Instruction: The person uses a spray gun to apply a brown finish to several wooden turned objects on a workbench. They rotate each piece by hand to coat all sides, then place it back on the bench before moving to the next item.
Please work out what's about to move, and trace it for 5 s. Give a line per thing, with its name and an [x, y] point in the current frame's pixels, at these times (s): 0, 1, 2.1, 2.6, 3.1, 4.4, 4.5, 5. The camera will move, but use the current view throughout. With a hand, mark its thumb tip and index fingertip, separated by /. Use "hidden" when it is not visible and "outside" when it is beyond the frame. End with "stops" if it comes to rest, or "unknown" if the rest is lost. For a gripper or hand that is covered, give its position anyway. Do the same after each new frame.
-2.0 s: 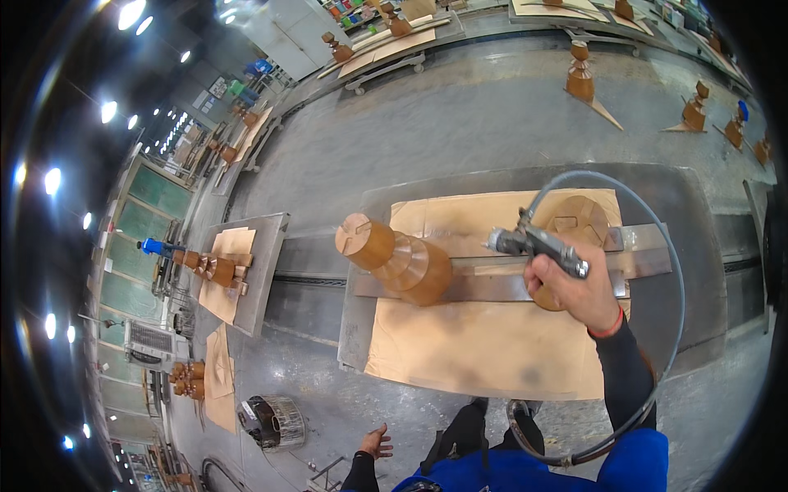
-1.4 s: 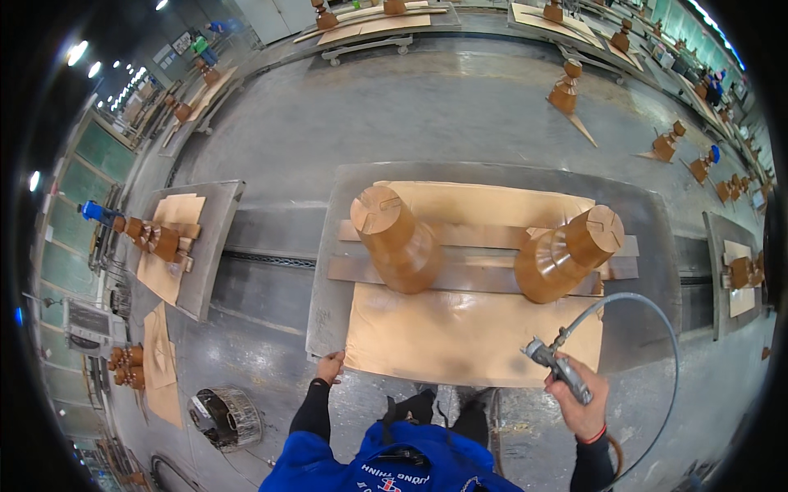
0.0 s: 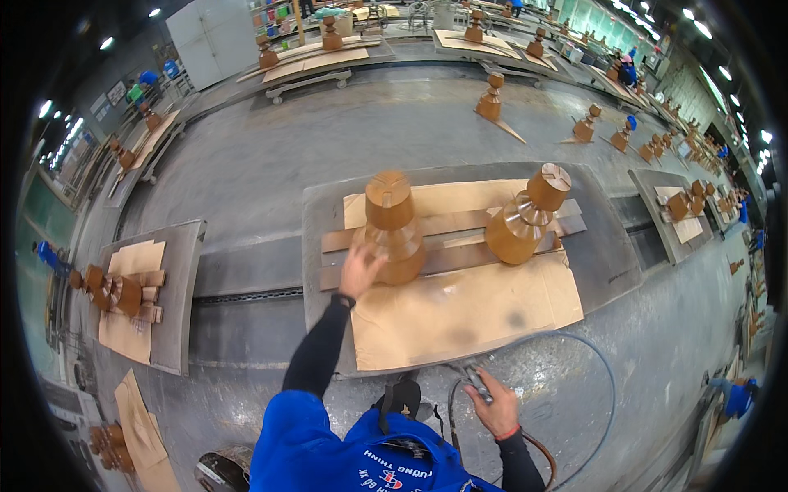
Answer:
metal spray gun with hose: [475, 381] [540, 326] [564, 307] [575, 299] [586, 264] [363, 386] [339, 384] [256, 334]
brown turned wooden piece: [393, 230] [389, 234] [408, 238] [389, 242] stops
left hand: [384, 259]/[371, 243] [388, 214]/[381, 179] [401, 192]/[358, 185] [375, 183]/[348, 192] [383, 362]/[366, 365] [333, 366]/[328, 366] [323, 362]/[319, 360] [282, 366]/[278, 367]
right hand: [466, 389]/[480, 368] [534, 327]/[540, 316] [560, 310]/[562, 299] [574, 302]/[571, 293] [588, 273]/[581, 258] [351, 396]/[370, 375] [330, 390]/[348, 371] [253, 338]/[262, 321]

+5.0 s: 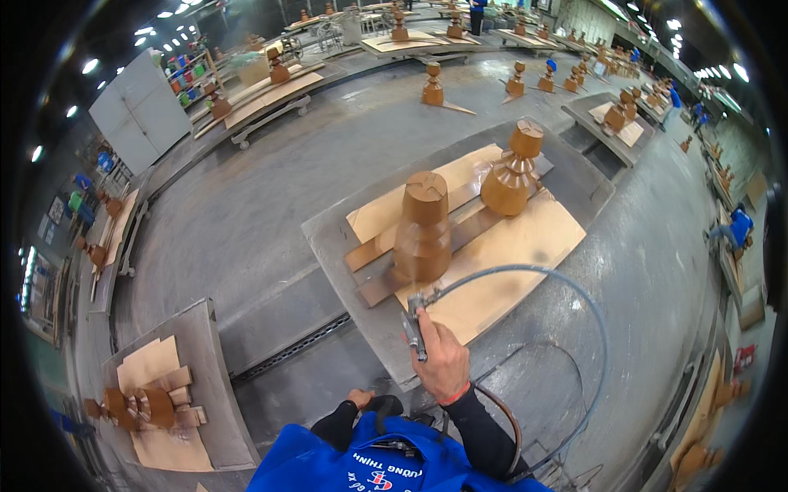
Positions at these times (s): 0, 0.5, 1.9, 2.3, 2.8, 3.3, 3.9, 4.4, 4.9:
metal spray gun with hose: [415, 328] [332, 270] [525, 344] [602, 253] [585, 261] [609, 228] [616, 185] [603, 168] [576, 158]
brown turned wooden piece: [513, 171] [513, 171] [513, 171] [513, 171] [513, 171] [513, 171] [511, 169] [482, 169] [457, 176]
left hand: [375, 391]/[369, 395] [303, 353]/[300, 356] [356, 357]/[350, 357] [418, 368]/[410, 369] [445, 365]/[438, 376] [521, 201]/[511, 205] [531, 137]/[517, 123] [485, 115]/[466, 112] [448, 101]/[435, 113]
right hand: [409, 337]/[421, 309] [330, 286]/[340, 260] [509, 359]/[532, 330] [597, 268]/[596, 248] [583, 264]/[580, 258] [606, 226]/[604, 227] [617, 185]/[614, 186] [604, 166]/[598, 170] [584, 158]/[573, 159]

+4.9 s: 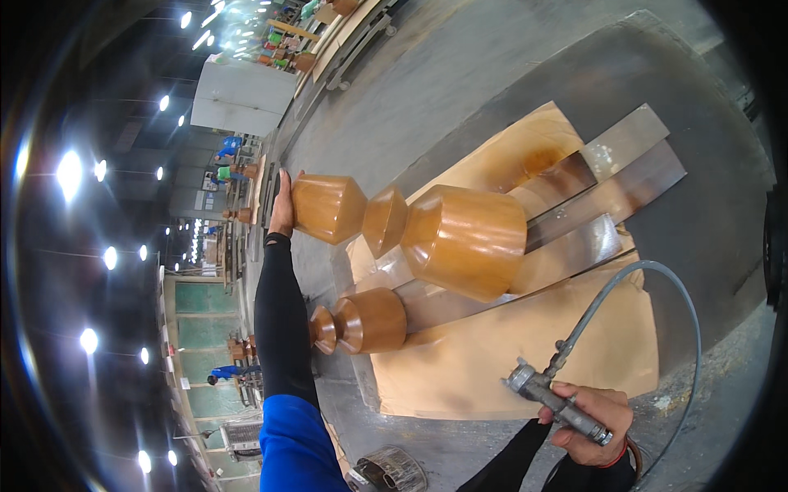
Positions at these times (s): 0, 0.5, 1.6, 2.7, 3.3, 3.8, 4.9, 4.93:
metal spray gun with hose: [557, 401] [574, 334] [583, 210] [603, 255] [593, 324] [586, 345] [611, 340] [621, 331]
brown turned wooden piece: [412, 230] [410, 233] [404, 246] [389, 252] [392, 242] [398, 226] [402, 202] [401, 202]
left hand: [282, 171]/[303, 173] [290, 176]/[302, 182] [288, 178]/[300, 173] [275, 189]/[284, 185] [282, 181]/[291, 179] [293, 179]/[299, 187] [295, 155]/[289, 172] [294, 155]/[289, 173]
right hand: [548, 448]/[564, 383] [567, 377]/[576, 320] [586, 218]/[572, 221] [607, 272]/[594, 255] [591, 360]/[594, 305] [577, 376]/[590, 325] [606, 377]/[617, 319] [613, 367]/[632, 307]

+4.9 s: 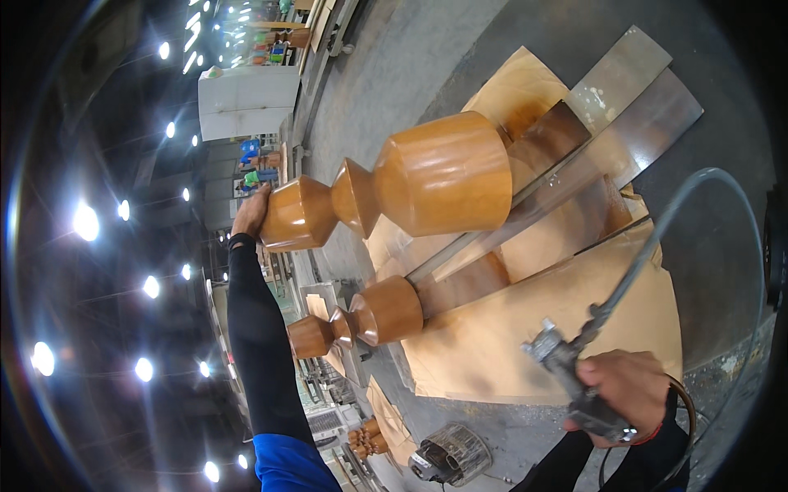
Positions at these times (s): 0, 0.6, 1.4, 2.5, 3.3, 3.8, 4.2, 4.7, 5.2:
metal spray gun with hose: [575, 381] [539, 376] [687, 262] [742, 303] [701, 412] [701, 395] [649, 447] hidden hidden
brown turned wooden piece: [385, 192] [387, 185] [396, 209] [395, 206] [398, 198] [399, 189] [400, 189] [445, 173] [476, 211]
left hand: [261, 182]/[267, 196] [263, 168]/[265, 183] [273, 183]/[277, 185] [272, 177]/[278, 180] [271, 174]/[277, 187] [270, 167]/[276, 182] [268, 167]/[278, 180] [336, 201]/[294, 153] [328, 213]/[297, 213]
right hand: [567, 416]/[582, 363] [535, 411]/[541, 355] [685, 461]/[666, 208] unknown

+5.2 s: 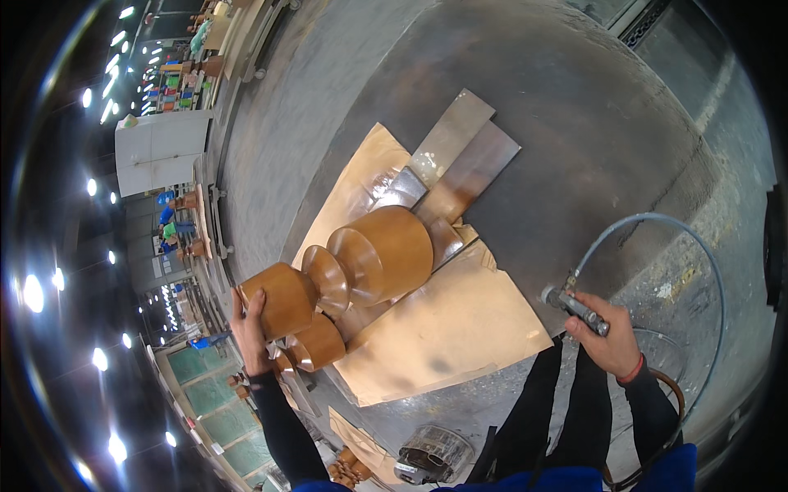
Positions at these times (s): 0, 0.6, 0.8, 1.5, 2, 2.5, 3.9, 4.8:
metal spray gun with hose: [575, 309] [538, 304] [530, 325] [500, 395] [479, 432] [546, 340] [463, 432] [437, 403]
brown turned wooden piece: [341, 269] [329, 274] [323, 273] [313, 270] [310, 264] [310, 266] [302, 242] [302, 243]
left hand: [259, 290]/[239, 289] [234, 293]/[226, 284] [227, 291]/[231, 282] [213, 278]/[229, 278] [212, 273]/[229, 272] [213, 273]/[231, 272] [208, 252]/[219, 262] [210, 254]/[225, 263]
right hand: [564, 323]/[569, 294] [532, 326]/[532, 290] [525, 350]/[523, 310] [492, 429]/[498, 387] [472, 458]/[472, 422] [542, 366]/[550, 329] [449, 445]/[465, 424] [427, 427]/[439, 391]

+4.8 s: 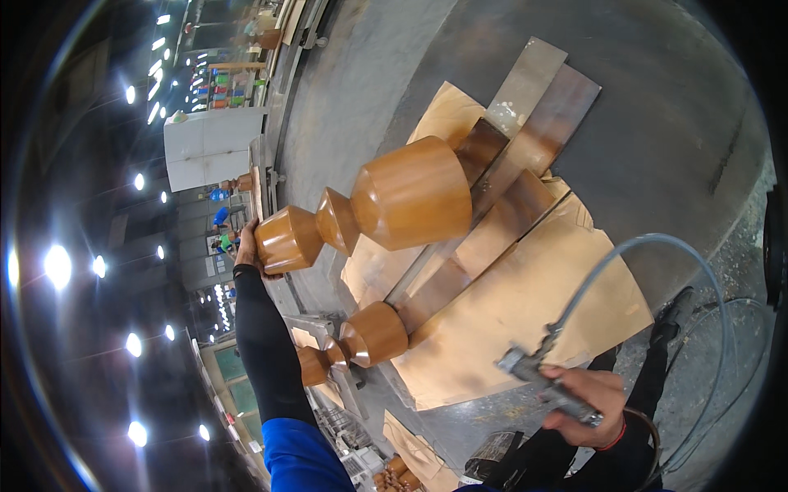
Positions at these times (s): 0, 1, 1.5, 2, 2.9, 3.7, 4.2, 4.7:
metal spray gun with hose: [548, 386] [501, 332] [570, 283] [690, 303] [687, 193] [695, 307] [690, 340] [707, 285]
brown turned wooden piece: [363, 210] [363, 215] [373, 220] [426, 222] [428, 234] [403, 239] [399, 229] [394, 216]
left hand: [256, 217]/[272, 230] [233, 219]/[265, 224] [260, 227]/[272, 219] [312, 214]/[285, 209] [306, 254]/[279, 238] [276, 254]/[274, 238] [269, 242]/[286, 240] [264, 222]/[287, 226]
right hand: [530, 423]/[552, 368] [493, 377]/[497, 314] [567, 326]/[569, 265] [685, 328]/[687, 287] [680, 194]/[670, 182] [685, 333]/[686, 293] [673, 368]/[686, 324] [691, 322]/[699, 273]

